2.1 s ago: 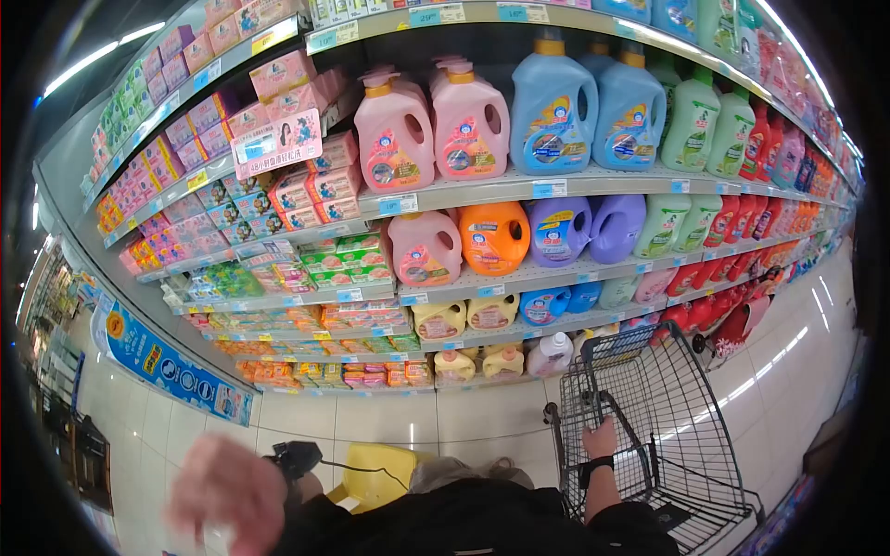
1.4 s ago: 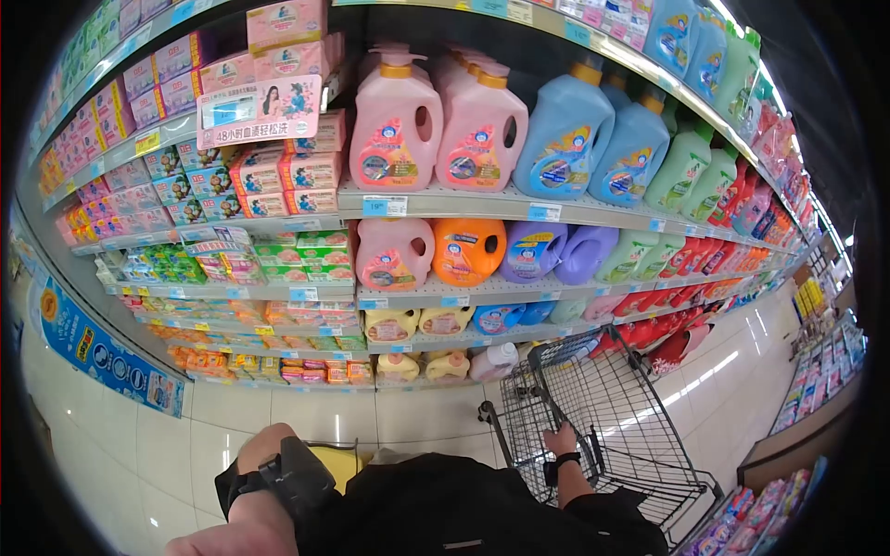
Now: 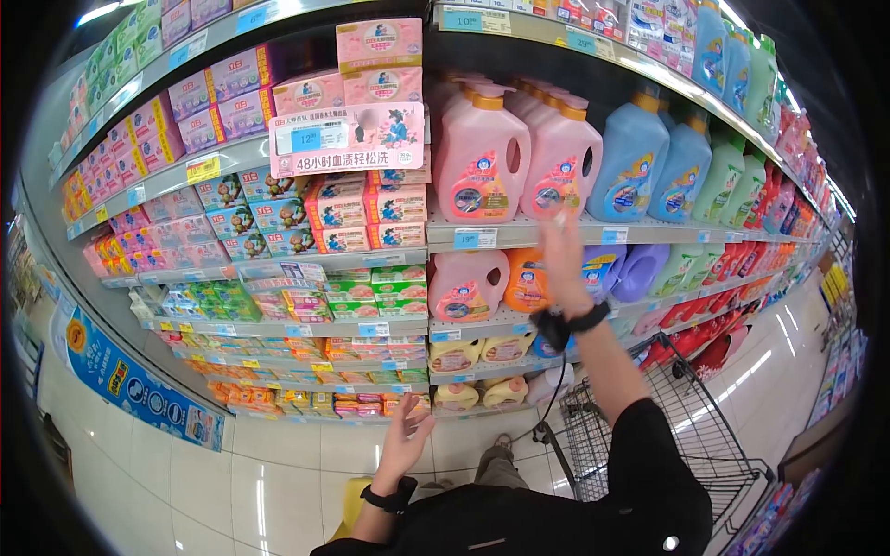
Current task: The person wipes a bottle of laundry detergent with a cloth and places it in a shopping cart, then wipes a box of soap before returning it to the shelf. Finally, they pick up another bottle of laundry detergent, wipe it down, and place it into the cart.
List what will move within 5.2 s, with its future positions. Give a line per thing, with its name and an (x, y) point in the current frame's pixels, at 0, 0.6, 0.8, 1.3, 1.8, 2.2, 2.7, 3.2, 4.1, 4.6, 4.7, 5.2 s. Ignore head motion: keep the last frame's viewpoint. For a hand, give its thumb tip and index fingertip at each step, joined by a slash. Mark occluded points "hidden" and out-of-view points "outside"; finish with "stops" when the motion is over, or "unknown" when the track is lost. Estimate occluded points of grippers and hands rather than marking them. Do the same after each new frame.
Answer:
pink laundry detergent pump bottle: (481, 160) (480, 166) (491, 178) (514, 383) (485, 392) (484, 401) (500, 414) (500, 426) (574, 460) (609, 471) (607, 465) (595, 464)
small crumpled white cloth: hidden (530, 145) (539, 155) (601, 358) (562, 386) hidden hidden hidden hidden hidden hidden (666, 449)
left hand: (433, 422)/(407, 393) (435, 445)/(431, 430) (436, 441)/(432, 426) (478, 450)/(474, 404) (463, 451)/(460, 414) (458, 462)/(458, 424) (476, 470)/(478, 428) (476, 473)/(480, 433) (586, 455)/(580, 423) (633, 466)/(633, 452) (635, 458)/(633, 442) (623, 456)/(621, 440)
right hand: (545, 218)/(543, 214) (507, 144)/(514, 151) (509, 153)/(519, 153) (581, 347)/(561, 350) (573, 367)/(552, 354) (536, 423)/(529, 393) (553, 427)/(539, 403) (558, 448)/(539, 426) (612, 464)/(596, 462) (662, 453)/(654, 451) (664, 451)/(661, 438) (668, 452)/(668, 438)

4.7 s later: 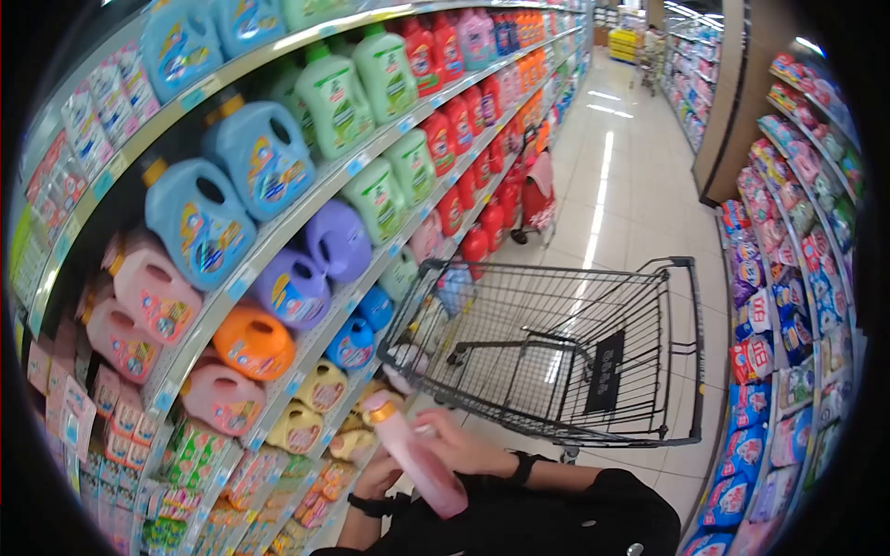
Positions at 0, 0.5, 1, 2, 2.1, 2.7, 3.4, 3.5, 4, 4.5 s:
pink laundry detergent pump bottle: (417, 460) (415, 463) (429, 466) (453, 455) (455, 452) (441, 455) (357, 462) (357, 462) (347, 446) (336, 452)
small crumpled white cloth: hidden (417, 440) (447, 431) (465, 436) (469, 429) (477, 431) (393, 459) (384, 459) (385, 435) (362, 469)
left hand: (409, 457)/(413, 430) (403, 457)/(402, 436) (420, 463)/(422, 442) (448, 457)/(447, 429) (451, 453)/(450, 425) (436, 454)/(431, 423) (319, 471)/(340, 446) (310, 471)/(334, 442) (291, 458)/(321, 428) (288, 463)/(321, 435)
right hand: (423, 438)/(415, 424) (422, 442)/(411, 428) (430, 440)/(424, 436) (470, 434)/(459, 428) (469, 429)/(460, 419) (459, 442)/(450, 434) (414, 467)/(400, 462) (408, 468)/(394, 463) (405, 446)/(394, 442) (387, 477)/(376, 478)

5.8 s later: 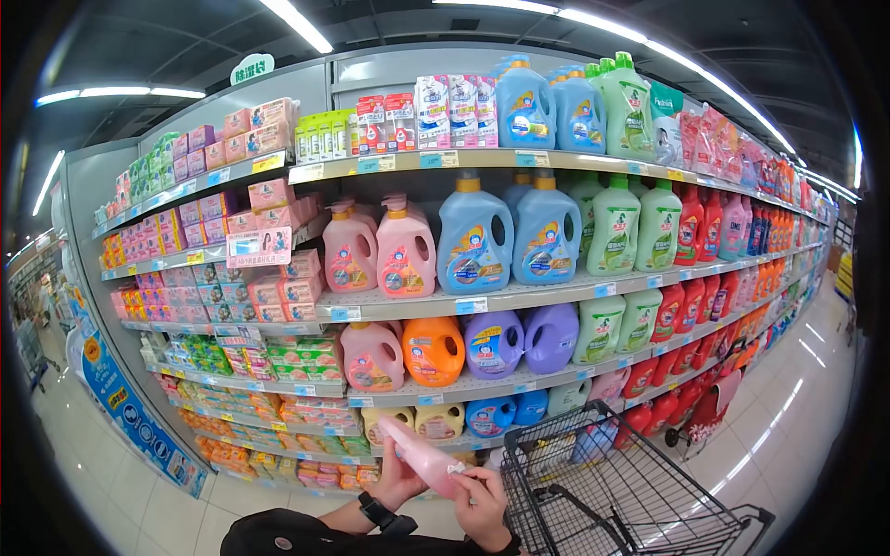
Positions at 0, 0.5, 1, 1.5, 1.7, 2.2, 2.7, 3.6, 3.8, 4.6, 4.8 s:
pink laundry detergent pump bottle: (424, 460) (426, 467) (418, 459) (409, 463) (409, 461) (420, 469) (412, 472) (370, 462) (360, 467) (385, 442) (487, 423)
small crumpled white cloth: (456, 468) (464, 470) (446, 479) (467, 479) (463, 469) (472, 466) (467, 472) (415, 471) (370, 454) hidden hidden
left hand: (381, 431)/(425, 435) (384, 432)/(420, 435) (369, 429)/(411, 432) (367, 428)/(404, 430) (383, 426)/(418, 427) (393, 428)/(441, 432) (402, 440)/(432, 440) (354, 426)/(370, 432) (352, 439)/(360, 447) (311, 461)/(322, 468) (306, 496)/(314, 500)
right hand: (460, 482)/(456, 475) (464, 481)/(465, 474) (447, 492)/(447, 486) (463, 487)/(465, 479) (469, 480)/(467, 471) (475, 476)/(470, 469) (466, 479)/(459, 475) (419, 456)/(407, 461) (359, 454)/(356, 464) (371, 428)/(369, 438) (490, 407)/(487, 414)

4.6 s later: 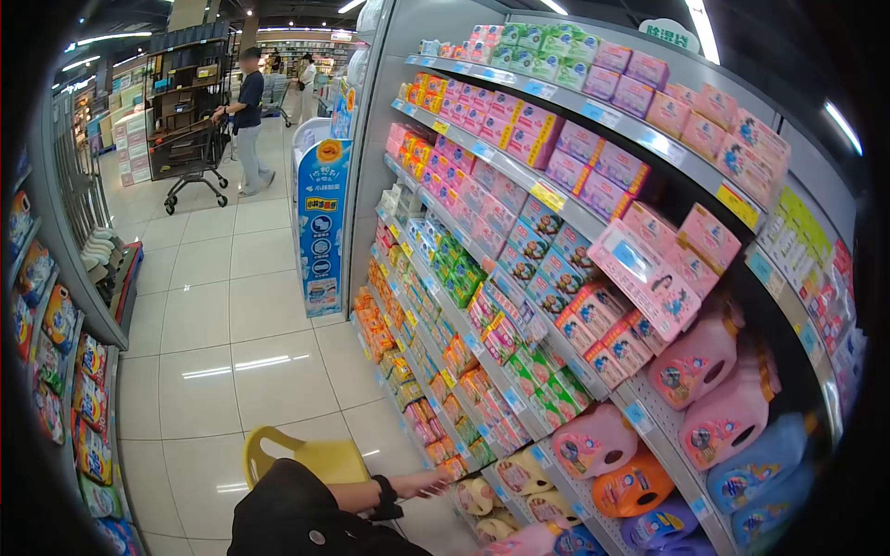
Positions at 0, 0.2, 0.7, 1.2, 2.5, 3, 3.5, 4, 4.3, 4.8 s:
pink laundry detergent pump bottle: (526, 543) outside hidden hidden hidden outside stops
left hand: (449, 477)/(449, 485) (402, 475)/(403, 483) (412, 520)/(409, 524) (386, 522)/(380, 523) (416, 542)/(406, 546) (388, 522)/(380, 527) (381, 477)/(378, 481) (561, 390)/(563, 383) (718, 301)/(714, 236) (724, 265)/(717, 214)
right hand: (536, 534)/(522, 534) outside outside outside outside outside outside outside outside outside

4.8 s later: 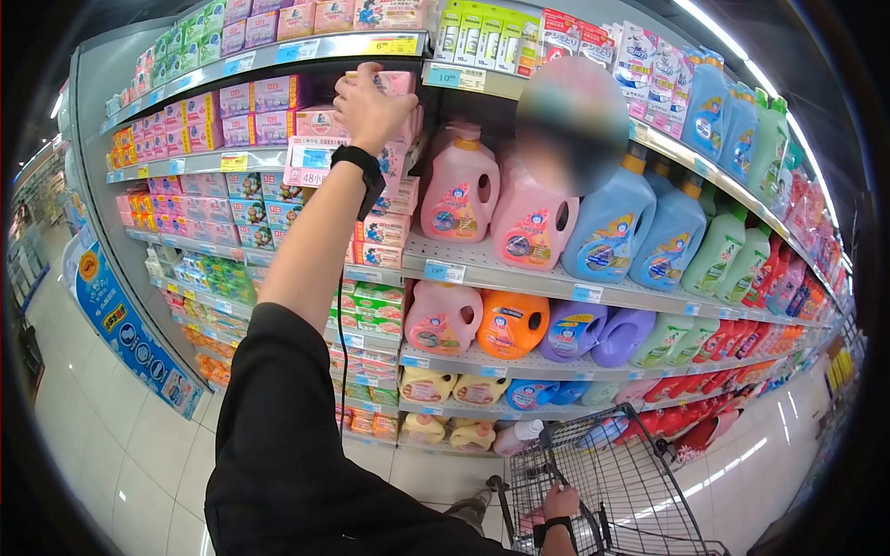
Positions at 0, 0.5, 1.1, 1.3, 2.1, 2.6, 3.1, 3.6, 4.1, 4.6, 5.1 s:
small crumpled white cloth: hidden hidden (462, 407) (440, 392) (436, 414) (423, 434) (415, 434) (433, 418) (445, 431) (432, 441) (430, 432)
pink soap box: (385, 88) (312, 261) (311, 391) (328, 383) (401, 414) stops
left hand: (406, 101)/(372, 66) (252, 266)/(302, 232) (249, 380)/(299, 345) (270, 376)/(314, 344) (373, 401)/(405, 377) (377, 396)/(407, 380) (378, 391)/(409, 380) (371, 392)/(399, 379) (371, 392)/(397, 378) (375, 400)/(401, 384) (375, 391)/(399, 379)
right hand: (560, 484)/(564, 493) (563, 481)/(568, 485) (460, 406)/(462, 389) (437, 400)/(444, 365) (446, 399)/(450, 413) (435, 403)/(441, 423) (427, 409)/(434, 426) (440, 406)/(444, 422) (436, 417)/(441, 427) (441, 421)/(443, 430) (436, 419)/(437, 421)

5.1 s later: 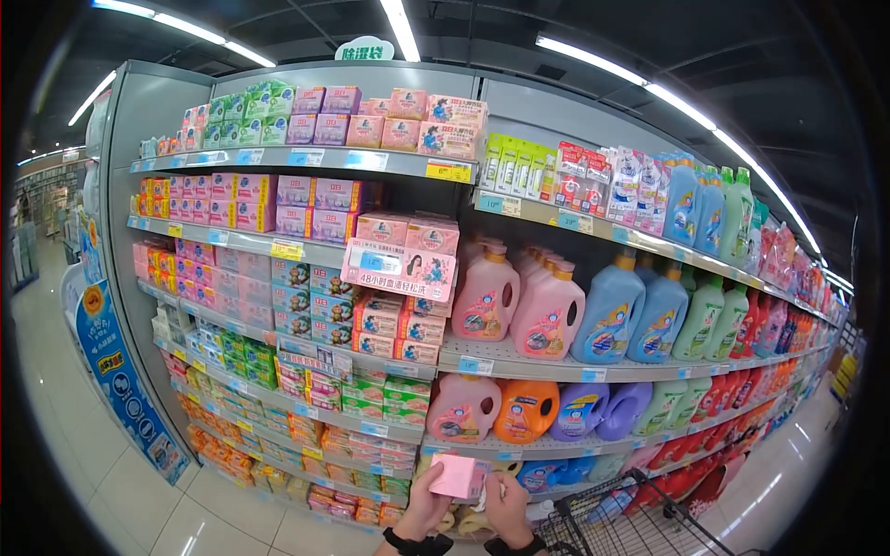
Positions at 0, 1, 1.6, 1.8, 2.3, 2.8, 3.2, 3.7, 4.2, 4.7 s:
small crumpled white cloth: (485, 491) (499, 481) (500, 476) (486, 475) (479, 475) (488, 476) (492, 475) (497, 473) (473, 492) (475, 483)
pink soap box: (456, 477) (462, 486) (458, 487) (458, 483) (448, 481) (455, 482) (474, 477) (450, 473) (439, 471) (441, 476)
left hand: (434, 461)/(451, 451) (449, 474)/(463, 457) (442, 476)/(453, 458) (445, 474)/(453, 457) (425, 471)/(444, 457) (433, 473)/(446, 458) (457, 477)/(443, 454) (431, 466)/(441, 462) (423, 465)/(431, 459) (422, 470)/(430, 462)
right hand: (491, 478)/(490, 482) (490, 471)/(492, 472) (497, 464)/(493, 471) (487, 481)/(485, 468) (482, 487)/(478, 470) (490, 487)/(489, 473) (513, 479)/(490, 471) (505, 477)/(504, 460) (486, 502)/(479, 481) (477, 501)/(474, 480)

